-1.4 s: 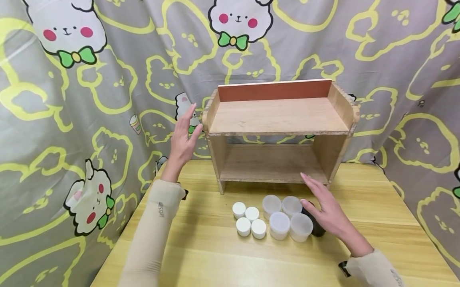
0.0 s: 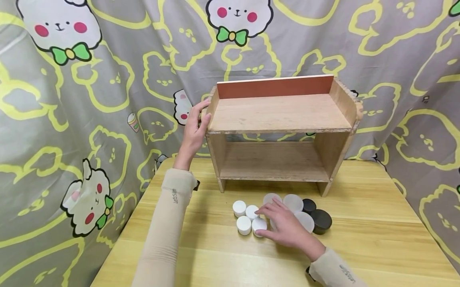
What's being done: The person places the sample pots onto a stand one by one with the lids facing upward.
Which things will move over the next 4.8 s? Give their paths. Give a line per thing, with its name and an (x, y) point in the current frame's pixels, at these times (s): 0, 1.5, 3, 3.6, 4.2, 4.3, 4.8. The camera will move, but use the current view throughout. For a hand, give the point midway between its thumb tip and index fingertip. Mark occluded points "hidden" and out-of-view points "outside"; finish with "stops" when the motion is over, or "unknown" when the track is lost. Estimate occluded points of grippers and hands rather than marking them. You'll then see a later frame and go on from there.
small white sample pot: (259, 226) (260, 228) (259, 224) (260, 215) (263, 191) (264, 187) (264, 161)
right hand: (257, 225) (258, 230) (258, 225) (259, 217) (264, 194) (264, 189) (266, 162)

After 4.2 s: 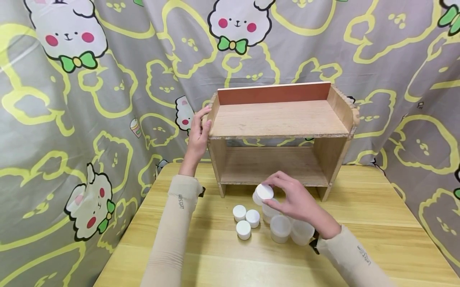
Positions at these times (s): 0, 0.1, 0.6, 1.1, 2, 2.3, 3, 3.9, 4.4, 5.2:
small white sample pot: (263, 194) (264, 190) (264, 164) (259, 140) (249, 109) (242, 103) (237, 100) (234, 104) stops
right hand: (264, 196) (264, 192) (265, 164) (262, 139) (250, 106) (243, 99) (237, 95) (233, 99) stops

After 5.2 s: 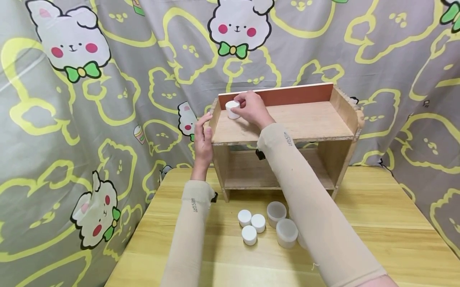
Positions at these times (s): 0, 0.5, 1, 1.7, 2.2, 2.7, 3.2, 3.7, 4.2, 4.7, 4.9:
right hand: (234, 104) (239, 101) (243, 114) (256, 164) (257, 199) (249, 218) (244, 230) (244, 235) stops

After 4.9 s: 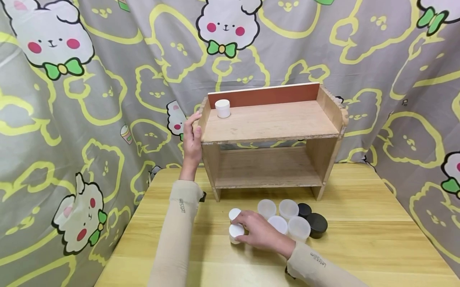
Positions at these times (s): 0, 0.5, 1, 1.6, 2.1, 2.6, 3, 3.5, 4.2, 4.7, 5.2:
small white sample pot: (236, 234) (236, 226) (237, 216) (239, 202) (240, 187) (238, 168) (235, 152) (231, 133) (227, 118) (224, 117) (222, 117)
right hand: (234, 235) (234, 227) (235, 217) (237, 202) (237, 186) (236, 166) (234, 149) (230, 129) (226, 113) (222, 112) (220, 112)

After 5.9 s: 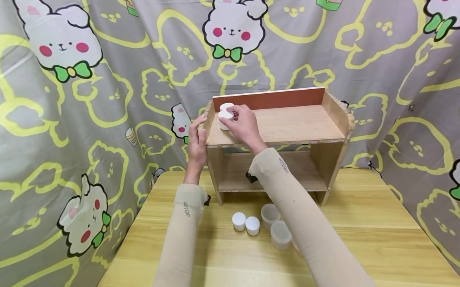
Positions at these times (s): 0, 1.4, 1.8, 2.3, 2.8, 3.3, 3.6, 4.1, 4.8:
right hand: (224, 114) (225, 115) (225, 115) (229, 113) (241, 130) (253, 164) (259, 185) (258, 202) (250, 215)

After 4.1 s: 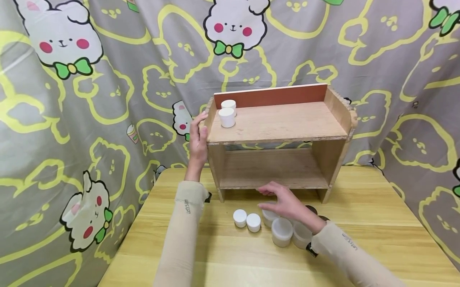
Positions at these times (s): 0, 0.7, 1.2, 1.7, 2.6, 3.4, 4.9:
small white sample pot: (254, 222) (254, 222) (254, 222) (253, 222) (253, 221) (251, 213) (254, 195)
right hand: (259, 199) (251, 213) (251, 216) (253, 220) (253, 222) (252, 214) (256, 194)

